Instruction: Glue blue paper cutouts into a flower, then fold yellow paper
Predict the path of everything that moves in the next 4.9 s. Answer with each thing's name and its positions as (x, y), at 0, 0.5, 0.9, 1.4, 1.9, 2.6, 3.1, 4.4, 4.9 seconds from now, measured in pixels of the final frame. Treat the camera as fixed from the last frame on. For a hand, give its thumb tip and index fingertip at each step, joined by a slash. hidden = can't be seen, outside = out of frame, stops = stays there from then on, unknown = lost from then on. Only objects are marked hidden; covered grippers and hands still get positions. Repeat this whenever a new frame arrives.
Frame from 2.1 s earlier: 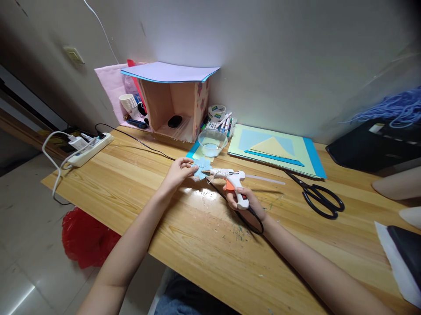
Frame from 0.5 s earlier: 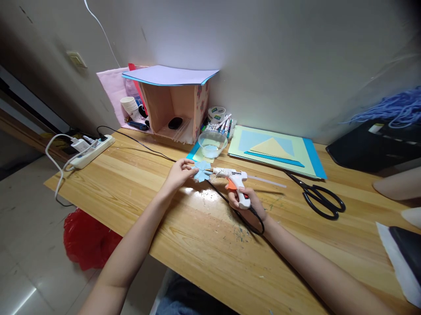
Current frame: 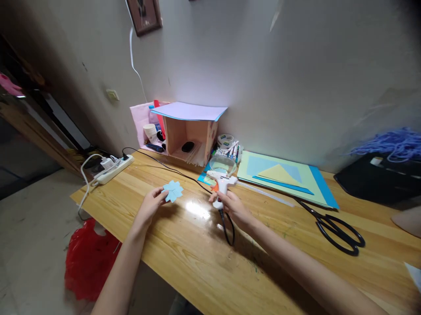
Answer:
white hot glue gun: (222, 183) (175, 168) stops
blue paper flower: (172, 191) (149, 208) (161, 209) (211, 200) (266, 208) (265, 217) (265, 217) (270, 218) (284, 190)
left hand: (172, 190)/(171, 189) (150, 206)/(152, 205) (161, 207)/(163, 207) (210, 199)/(207, 199) (261, 205)/(256, 205) (266, 218)/(258, 222) (266, 217)/(260, 220) (266, 218)/(257, 224) (252, 202)/(257, 218)
right hand: (217, 192)/(212, 200) (167, 177)/(172, 173) (167, 179)/(171, 176) (225, 193)/(221, 199) (273, 210)/(267, 210) (268, 219)/(268, 222) (269, 219)/(269, 223) (279, 227)/(271, 221) (284, 196)/(284, 194)

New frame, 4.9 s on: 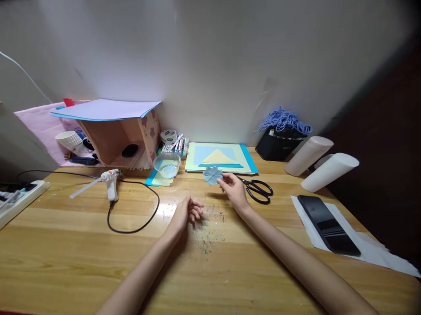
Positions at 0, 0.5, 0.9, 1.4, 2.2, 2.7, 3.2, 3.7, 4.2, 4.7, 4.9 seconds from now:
blue paper flower: (212, 175) (191, 163) stops
yellow paper square: (218, 157) (218, 157) (218, 157) (214, 157) (206, 203) (204, 199) (206, 202) (210, 201) (207, 217) (201, 207) (202, 200)
left hand: (193, 193)/(202, 206) (194, 197)/(201, 209) (190, 195)/(198, 206) (190, 195)/(198, 205) (197, 198)/(199, 197) (193, 194)/(195, 197) (190, 192)/(193, 195) (185, 189)/(186, 185) (204, 205)/(207, 200) (197, 199)/(202, 200) (197, 198)/(202, 196)
right hand: (217, 179)/(219, 176) (194, 162)/(196, 162) (216, 157)/(219, 152) (222, 158)/(221, 157) (221, 206)/(218, 207) (220, 205)/(214, 205) (220, 206)/(220, 211) (221, 207)/(225, 214) (218, 217)/(218, 226) (218, 212)/(215, 213) (218, 207)/(219, 210)

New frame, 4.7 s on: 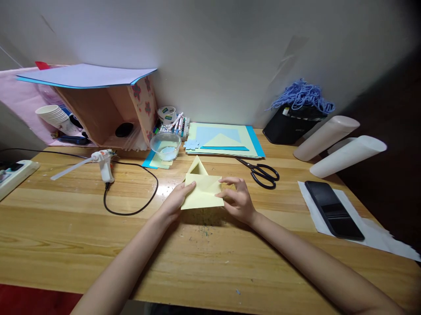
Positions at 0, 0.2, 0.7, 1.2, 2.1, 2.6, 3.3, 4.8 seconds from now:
yellow paper square: (203, 192) (203, 184) (206, 192) (210, 188) (212, 192) stops
left hand: (198, 183)/(203, 184) (198, 182)/(203, 180) (198, 182)/(203, 181) (204, 184)/(212, 180) (207, 190)/(207, 196) (206, 190)/(206, 197) (206, 191)/(206, 198) (210, 181)/(208, 190)
right hand: (221, 197)/(217, 198) (220, 192)/(222, 195) (214, 205)/(211, 198) (218, 189)/(217, 188) (220, 185)/(221, 182) stops

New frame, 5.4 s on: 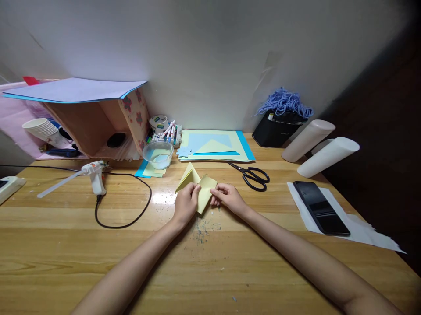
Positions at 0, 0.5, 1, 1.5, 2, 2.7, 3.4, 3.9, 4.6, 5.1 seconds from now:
yellow paper square: (205, 193) (207, 194) (210, 198) (211, 190) (209, 188) (209, 187) (208, 185) (207, 185) (214, 183) (212, 183)
left hand: (200, 187)/(201, 193) (201, 186)/(202, 194) (205, 190)/(202, 198) (206, 190)/(206, 198) (205, 189)/(205, 196) (207, 190)/(206, 200) (207, 190)/(204, 199) (206, 189)/(204, 198) (214, 199)/(212, 206) (211, 197)/(208, 208)
right hand: (211, 189)/(214, 197) (216, 185)/(217, 195) (219, 182)/(219, 193) (215, 186)/(218, 196) (213, 189)/(215, 201) (211, 191)/(213, 202) (209, 196)/(215, 207) (208, 205)/(214, 210) (214, 190)/(216, 198) (210, 199)/(212, 200)

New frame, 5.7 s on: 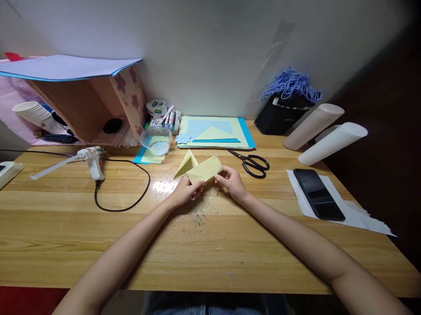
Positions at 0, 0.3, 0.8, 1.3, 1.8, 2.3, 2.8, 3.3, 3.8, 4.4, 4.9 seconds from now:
yellow paper square: (205, 170) (202, 170) (205, 174) (205, 175) (208, 169) (209, 167) (206, 170) (209, 169) (204, 168) (209, 169) (200, 181)
left hand: (205, 181)/(199, 193) (202, 179)/(196, 191) (204, 183)/(201, 195) (205, 182)/(203, 185) (195, 174)/(193, 176) (194, 171)/(195, 175) (201, 174)/(198, 182) (203, 176)/(198, 188) (199, 173)/(192, 185) (200, 171)/(202, 176) (192, 171)/(203, 172)
right hand: (213, 175)/(216, 176) (218, 169)/(221, 172) (212, 178)/(212, 176) (210, 179)/(210, 176) (211, 174)/(213, 174) (216, 169)/(218, 173) (210, 183)/(205, 177) (211, 177)/(210, 181) (225, 161)/(222, 165) (221, 168)/(225, 170) (212, 182)/(221, 183)

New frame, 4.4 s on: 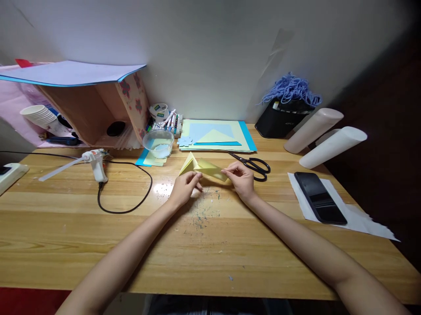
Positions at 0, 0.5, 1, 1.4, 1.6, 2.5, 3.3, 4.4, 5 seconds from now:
yellow paper square: (211, 171) (202, 184) (204, 178) (204, 181) (205, 178) (209, 177) (206, 180) (206, 187) (208, 187)
left hand: (201, 174)/(203, 179) (194, 174)/(205, 175) (204, 179)/(202, 172) (204, 179)/(204, 175) (207, 184)/(207, 182) (208, 181)/(204, 170) (205, 181)/(201, 175) (206, 182)/(204, 185) (206, 183)/(202, 187)
right hand: (223, 171)/(227, 173) (214, 185)/(222, 186) (223, 178)/(214, 179) (213, 189)/(212, 186) (214, 184)/(213, 183) (215, 179)/(214, 179) (215, 176)/(217, 177) (214, 179)/(214, 181) (216, 176)/(214, 177)

